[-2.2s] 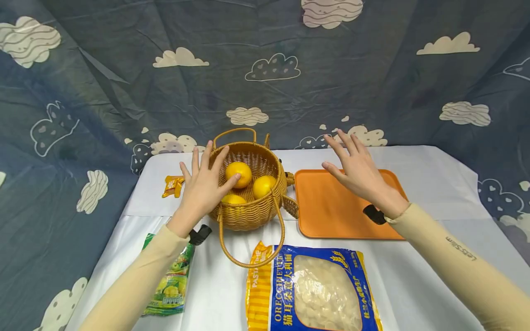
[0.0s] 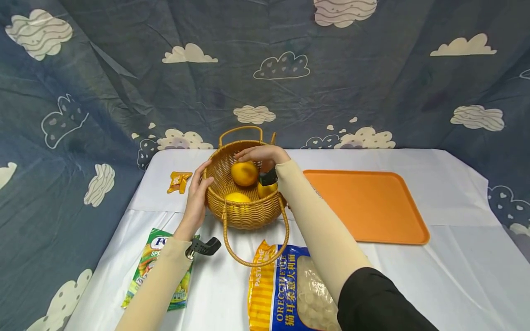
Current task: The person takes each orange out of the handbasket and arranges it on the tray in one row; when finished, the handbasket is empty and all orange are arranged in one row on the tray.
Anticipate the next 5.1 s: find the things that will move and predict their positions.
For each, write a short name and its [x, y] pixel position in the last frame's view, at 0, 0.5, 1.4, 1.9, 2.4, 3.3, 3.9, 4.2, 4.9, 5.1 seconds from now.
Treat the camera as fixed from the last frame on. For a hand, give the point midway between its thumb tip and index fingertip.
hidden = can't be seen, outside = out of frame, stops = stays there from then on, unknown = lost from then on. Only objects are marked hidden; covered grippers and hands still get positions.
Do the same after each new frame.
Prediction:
orange: [244, 174] [243, 174] [242, 161] [267, 151] [306, 151] [325, 190] [319, 191] stops
right hand: [245, 160] [243, 165] [248, 151] [278, 139] [319, 143] [334, 186] [333, 188] [333, 186] [322, 158] [302, 151]

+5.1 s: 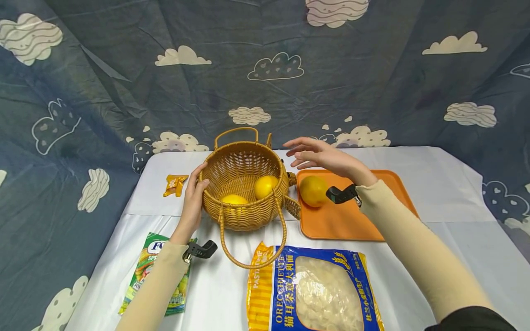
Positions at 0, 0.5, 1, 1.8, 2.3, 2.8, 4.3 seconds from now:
orange: [234, 201] [234, 201] [234, 201] [235, 201] [226, 197] [220, 195] [228, 193]
right hand: [297, 151] [253, 161] [239, 179] [235, 195] [237, 187] [232, 184] [230, 187]

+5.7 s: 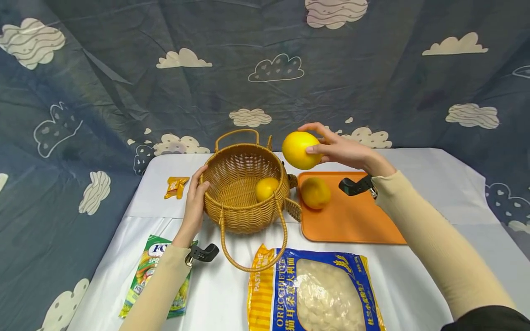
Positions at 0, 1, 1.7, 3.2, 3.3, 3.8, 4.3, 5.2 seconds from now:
orange: [301, 150] [346, 191] [345, 192] hidden hidden [347, 190] stops
orange: [267, 189] [267, 189] [267, 189] [267, 189] [267, 189] [259, 191] [258, 198] [262, 196]
right hand: [309, 141] [353, 183] [354, 179] [257, 159] [256, 163] [241, 174] [246, 176] [243, 180]

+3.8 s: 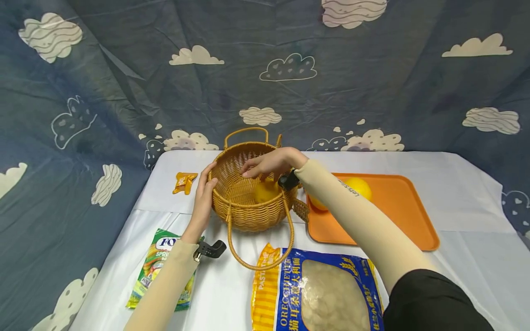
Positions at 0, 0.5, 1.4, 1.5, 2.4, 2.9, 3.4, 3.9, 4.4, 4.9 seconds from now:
orange: [267, 190] [267, 197] [271, 195] [270, 195] [268, 195] [268, 195] [264, 191] [259, 189] [252, 170] [299, 149]
right hand: [249, 172] [254, 175] [251, 178] [248, 179] [254, 193] [263, 198] [259, 189] [254, 185] [249, 165] [304, 141]

